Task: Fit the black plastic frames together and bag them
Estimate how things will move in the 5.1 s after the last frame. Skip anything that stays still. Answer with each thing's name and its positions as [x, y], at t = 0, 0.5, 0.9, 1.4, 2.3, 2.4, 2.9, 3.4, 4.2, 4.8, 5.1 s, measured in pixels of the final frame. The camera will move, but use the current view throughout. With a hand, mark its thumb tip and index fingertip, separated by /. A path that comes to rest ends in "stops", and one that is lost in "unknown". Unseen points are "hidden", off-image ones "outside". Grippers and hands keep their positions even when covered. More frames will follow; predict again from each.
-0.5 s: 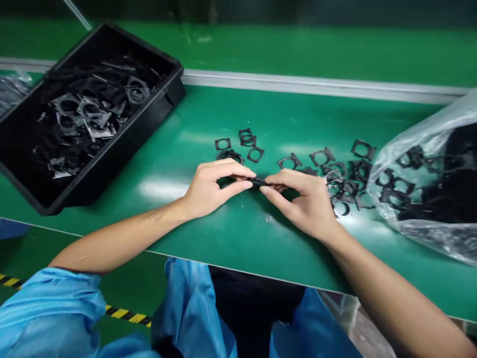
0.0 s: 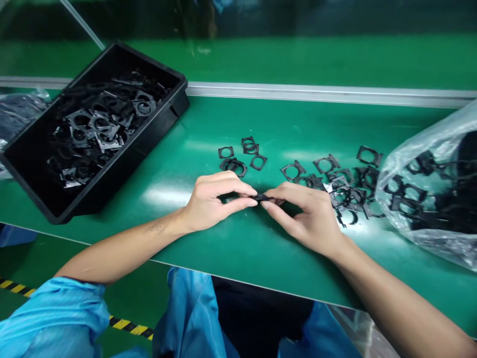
black plastic frame assembly: [260, 198] [260, 199] [262, 199] [262, 201] [261, 200] [262, 198] [262, 202] [268, 207] [263, 201] [263, 202] [265, 197]
left hand: [259, 200]/[255, 195] [257, 197]/[252, 197] [257, 196]/[251, 194] [258, 200]/[253, 201] [261, 204]/[260, 196] [260, 203]/[259, 194] [255, 203]/[254, 205] [257, 214]/[262, 213] [254, 198]/[254, 198] [255, 194]/[251, 198] [260, 196]/[253, 193]
right hand: [265, 200]/[262, 203] [264, 205]/[262, 207] [267, 205]/[261, 207] [262, 207]/[272, 214] [271, 201]/[263, 199] [273, 199]/[265, 197] [273, 202]/[266, 203] [274, 199]/[269, 201] [269, 205]/[270, 207] [268, 207]/[271, 211] [268, 197]/[276, 199]

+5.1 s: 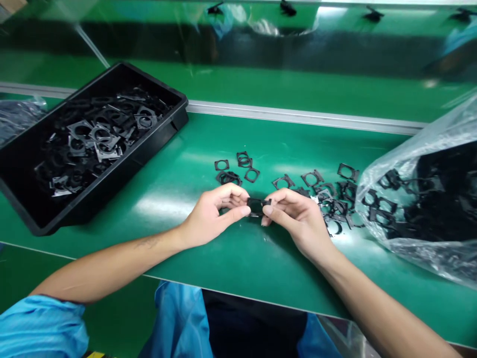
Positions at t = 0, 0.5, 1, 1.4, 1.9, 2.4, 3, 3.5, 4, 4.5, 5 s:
black plastic frame assembly: [257, 207] [255, 207] [258, 212] [258, 211] [256, 212] [259, 217] [258, 214] [257, 211] stops
left hand: [252, 206]/[246, 203] [251, 205]/[249, 210] [257, 210]/[249, 220] [257, 210]/[245, 217] [254, 210]/[250, 216] [255, 218]/[251, 218] [256, 220]/[249, 215] [252, 214]/[246, 215] [252, 213]/[247, 209] [250, 211]/[245, 200] [253, 209]/[246, 204]
right hand: [260, 207]/[267, 209] [258, 211]/[257, 218] [262, 216]/[267, 230] [259, 215]/[271, 229] [259, 220]/[261, 222] [262, 220]/[266, 231] [260, 211]/[259, 217] [257, 212]/[258, 211] [257, 208]/[256, 210] [251, 216]/[250, 210] [253, 214]/[249, 213]

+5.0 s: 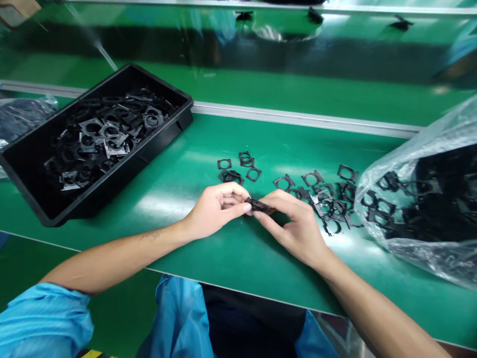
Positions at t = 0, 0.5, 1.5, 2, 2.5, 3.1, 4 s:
left hand: [254, 207]/[248, 203] [253, 210]/[251, 208] [256, 215]/[253, 213] [255, 210]/[248, 207] [254, 217]/[249, 214] [257, 215]/[250, 210] [256, 208]/[250, 206]
right hand: [255, 211]/[251, 210] [258, 209]/[255, 215] [259, 212]/[258, 223] [259, 211]/[262, 219] [259, 211]/[259, 216] [260, 214]/[259, 213] [258, 212]/[258, 210]

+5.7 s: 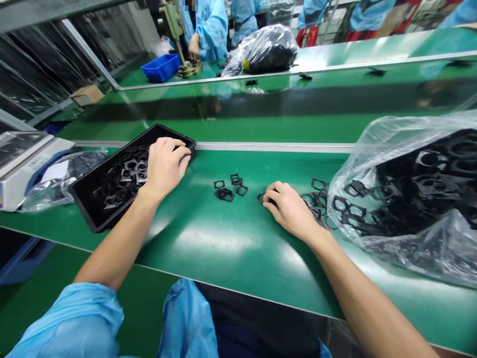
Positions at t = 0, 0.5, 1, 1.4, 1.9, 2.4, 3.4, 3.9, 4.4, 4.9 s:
black plastic frame with tabs: [264, 198] [263, 196] [271, 183] [273, 184] [267, 189] [254, 197] [248, 203] stops
small square black plastic frame: [241, 190] [241, 190] [241, 190] [241, 190] [242, 191] [244, 204] stops
left hand: [190, 158]/[193, 158] [252, 200]/[255, 194] [169, 138]/[171, 132] [237, 193]/[240, 188] [246, 191]/[247, 186] [243, 200]/[241, 201] [240, 199]/[236, 202] [239, 201]/[236, 204] [239, 200]/[235, 203] [241, 204]/[237, 205]
right hand: [266, 201]/[265, 205] [261, 198]/[262, 203] [271, 179]/[275, 189] [269, 180]/[270, 184] [265, 183]/[261, 189] [249, 196]/[253, 202] [247, 200]/[253, 204] [245, 204]/[251, 206] [245, 204]/[249, 205] [242, 209]/[248, 208]

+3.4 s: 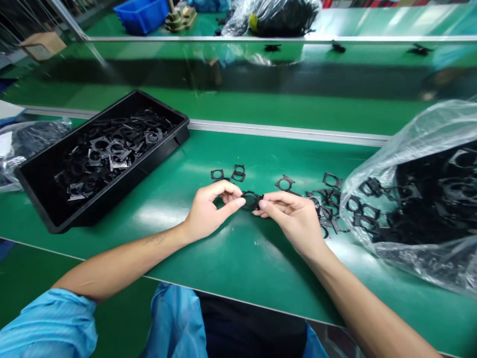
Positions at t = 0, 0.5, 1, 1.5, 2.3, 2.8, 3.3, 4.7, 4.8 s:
left hand: [245, 197]/[239, 199] [243, 198]/[238, 201] [243, 197]/[238, 199] [246, 203]/[240, 203] [247, 205]/[243, 203] [245, 205]/[246, 208] [244, 203]/[240, 205] [248, 210]/[248, 206] [247, 209]/[246, 207]
right hand: [256, 200]/[260, 202] [254, 206]/[257, 205] [254, 207]/[256, 204] [248, 212]/[253, 207] [249, 208]/[249, 207] stops

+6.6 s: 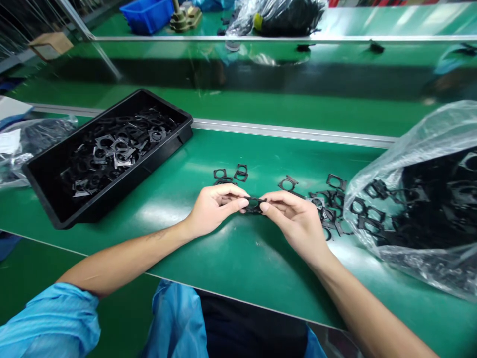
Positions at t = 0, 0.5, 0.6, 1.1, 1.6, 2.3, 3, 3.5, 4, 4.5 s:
left hand: [252, 201]/[247, 200] [256, 206]/[247, 210] [256, 208]/[244, 214] [254, 203]/[245, 206] [254, 205]/[246, 210] [255, 209]/[244, 210] [254, 212]/[247, 207] [257, 209]/[247, 206] [257, 212]/[246, 206] [255, 211]/[253, 207]
right hand: [258, 204]/[260, 204] [262, 200]/[262, 201] [263, 200]/[263, 201] [261, 201]/[261, 201] [256, 207]/[261, 217] stops

